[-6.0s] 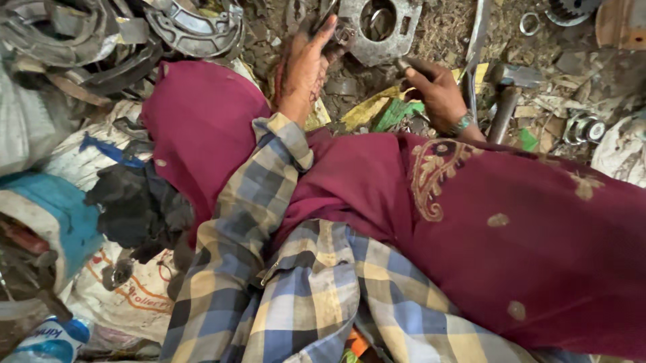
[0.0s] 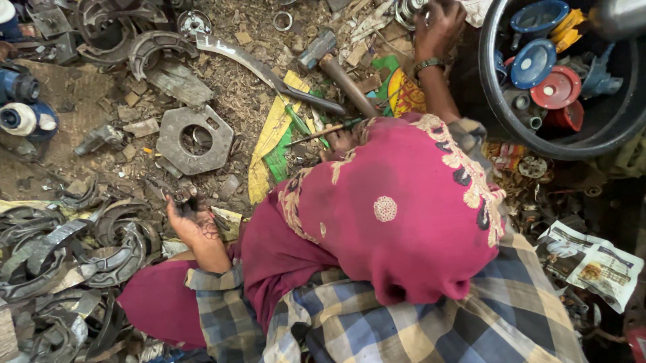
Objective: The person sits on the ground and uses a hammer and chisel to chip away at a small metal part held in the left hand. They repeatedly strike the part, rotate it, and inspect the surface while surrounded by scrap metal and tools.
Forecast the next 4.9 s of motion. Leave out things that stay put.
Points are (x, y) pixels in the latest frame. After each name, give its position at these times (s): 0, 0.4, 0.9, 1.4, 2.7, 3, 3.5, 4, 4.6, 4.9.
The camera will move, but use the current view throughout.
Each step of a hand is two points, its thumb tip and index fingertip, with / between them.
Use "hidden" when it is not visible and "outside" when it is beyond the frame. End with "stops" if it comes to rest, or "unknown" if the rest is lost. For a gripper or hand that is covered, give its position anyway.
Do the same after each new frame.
small metal lever part: (182, 200) (185, 199) (203, 179) (205, 99) (270, 130) (271, 127) (266, 125) (272, 129) (278, 123) (278, 123)
left hand: (161, 192)/(171, 184) (164, 188)/(175, 180) (188, 180)/(208, 184) (208, 97)/(208, 94) (257, 134)/(262, 135) (246, 138)/(261, 138) (261, 146)/(257, 139) (264, 158)/(253, 150) (288, 150)/(270, 132) (298, 154)/(268, 127)
right hand: (414, 0)/outside (407, 0)/outside (330, 15)/outside (292, 100)/(273, 80) (296, 128)/(286, 117) (296, 129)/(287, 115) (292, 114)/(293, 106) (293, 114)/(283, 100) (292, 119)/(277, 96) (293, 118)/(287, 98)

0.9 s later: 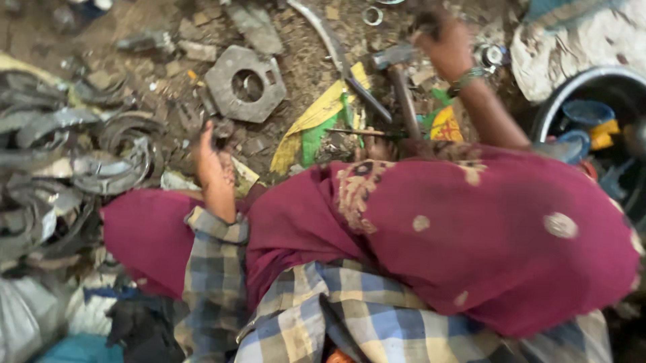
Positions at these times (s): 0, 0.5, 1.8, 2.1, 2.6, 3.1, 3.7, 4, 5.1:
small metal lever part: (219, 129) (277, 51) (324, 107) (327, 105) (328, 100) (334, 106) (340, 104) (338, 104) (332, 103)
left hand: (206, 123)/(221, 136) (285, 50)/(278, 49) (315, 105)/(312, 109) (303, 105)/(311, 111) (317, 117)/(314, 109) (314, 130)/(311, 117) (333, 133)/(329, 108) (341, 140)/(327, 103) (311, 113)/(317, 95)
right hand: (413, 31)/(417, 13) (365, 88)/(355, 62) (350, 116)/(344, 103) (351, 116)/(346, 101) (356, 101)/(360, 94) (359, 102)/(353, 85) (358, 105)/(352, 78) (356, 105)/(357, 84) (360, 96)/(356, 93)

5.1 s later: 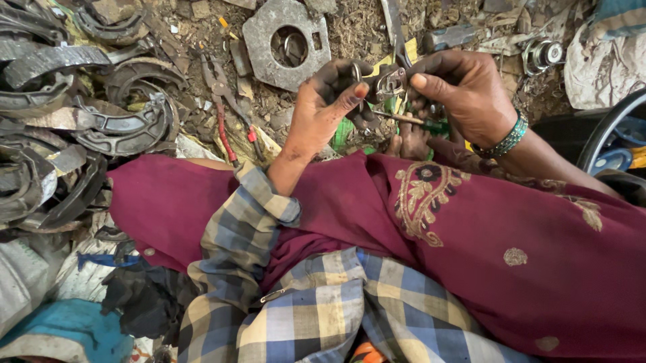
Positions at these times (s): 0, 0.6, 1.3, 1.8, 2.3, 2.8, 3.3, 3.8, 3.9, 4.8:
small metal lever part: (384, 83) (366, 77) (305, 60) (312, 61) (310, 60) (309, 67) (309, 63) (302, 67) (301, 68) (318, 82)
curved steel sickle blade: (396, 38) (396, 38) (396, 38) (403, 42) (421, 13) (367, 32) (377, 21) (351, 45) (336, 54) (333, 60)
left hand: (362, 92)/(368, 70) (351, 80)/(357, 66) (322, 70)/(309, 58) (322, 85)/(315, 70) (320, 84)/(318, 72) (317, 86)/(320, 80) (324, 82)/(319, 74) (301, 61)/(299, 62) (299, 62)/(295, 61) (327, 96)/(310, 67)
right hand: (417, 79)/(411, 75) (410, 90)/(398, 80) (416, 115)/(429, 85) (416, 113)/(425, 86) (406, 107)/(409, 111) (389, 113)/(396, 108) (396, 114)/(403, 107) (384, 130)/(395, 120) (380, 131)/(390, 121) (379, 129)/(387, 122)

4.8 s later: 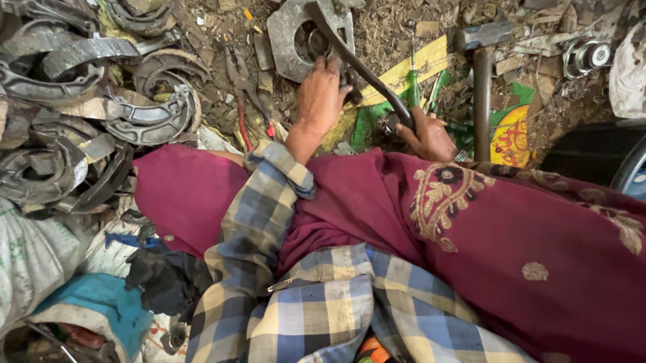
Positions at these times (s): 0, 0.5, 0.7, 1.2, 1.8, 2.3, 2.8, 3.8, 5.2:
small metal lever part: (341, 76) (346, 75) (350, 67) (355, 64) (331, 56) (333, 58) (338, 54) (336, 54) (332, 48)
curved steel sickle blade: (355, 63) (356, 60) (362, 67) (363, 65) (359, 62) (373, 52) (367, 52) (371, 53) (376, 45)
left hand: (349, 89)/(334, 60) (341, 83)/(341, 63) (340, 78)/(339, 56) (343, 76)/(340, 56) (342, 76)/(335, 52) (338, 75)/(327, 61) (331, 73)/(325, 39) (346, 74)/(322, 33) (350, 71)/(319, 34)
right hand: (400, 126)/(410, 119) (401, 123)/(408, 117) (401, 122)/(409, 118) (402, 124)/(410, 117) (402, 122)/(407, 114) (401, 112)/(410, 110) (402, 119)/(413, 115) (400, 119)/(411, 115) (408, 107)/(413, 97)

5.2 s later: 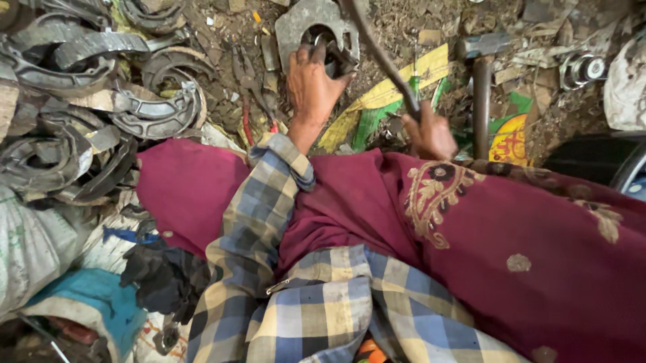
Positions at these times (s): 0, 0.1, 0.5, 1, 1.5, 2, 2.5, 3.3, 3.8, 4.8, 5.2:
curved steel sickle blade: (378, 52) (406, 52) (381, 53) (408, 49) (423, 50) (446, 46) (399, 44) (457, 43) (453, 47) (358, 54) (383, 51)
right hand: (408, 114)/(413, 104) (423, 116)/(425, 108) (413, 118)/(423, 112) (420, 110)/(431, 103) (416, 102)/(425, 98) (423, 100)/(441, 91) (410, 105)/(421, 98) (422, 96)/(424, 100) (417, 100)/(423, 95) (401, 102)/(414, 89) (408, 103)/(423, 88)

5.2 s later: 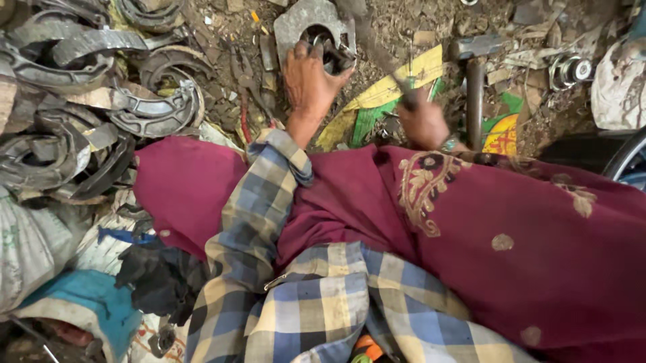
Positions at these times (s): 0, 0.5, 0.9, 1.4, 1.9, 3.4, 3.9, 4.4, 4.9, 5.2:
small metal lever part: (334, 56) (337, 52) (335, 41) (349, 39) (348, 36) (344, 52) (355, 67) (346, 71) (357, 70) (357, 63)
curved steel sickle blade: (378, 52) (362, 51) (402, 47) (405, 53) (395, 60) (379, 69) stops
bright green screwdriver: (410, 86) (410, 86) (410, 86) (410, 86) (410, 86) (417, 81) (560, 37) (420, 64) stops
left hand: (350, 70)/(320, 47) (349, 71)/(321, 43) (353, 64)/(333, 22) (356, 69)/(335, 12) (357, 70)/(334, 10) (328, 39)/(337, 23) (343, 45)/(355, 33) (335, 47)/(354, 44) (347, 45)/(360, 39) (347, 37)/(368, 35)
right hand: (403, 103)/(417, 89) (402, 104)/(410, 99) (411, 107)/(415, 109) (410, 112)/(414, 113) (394, 124)/(399, 119) (417, 93)/(425, 80) (580, 60)/(566, 56) (440, 109)/(445, 83) (477, 107)/(476, 88) (577, 69)/(587, 36)

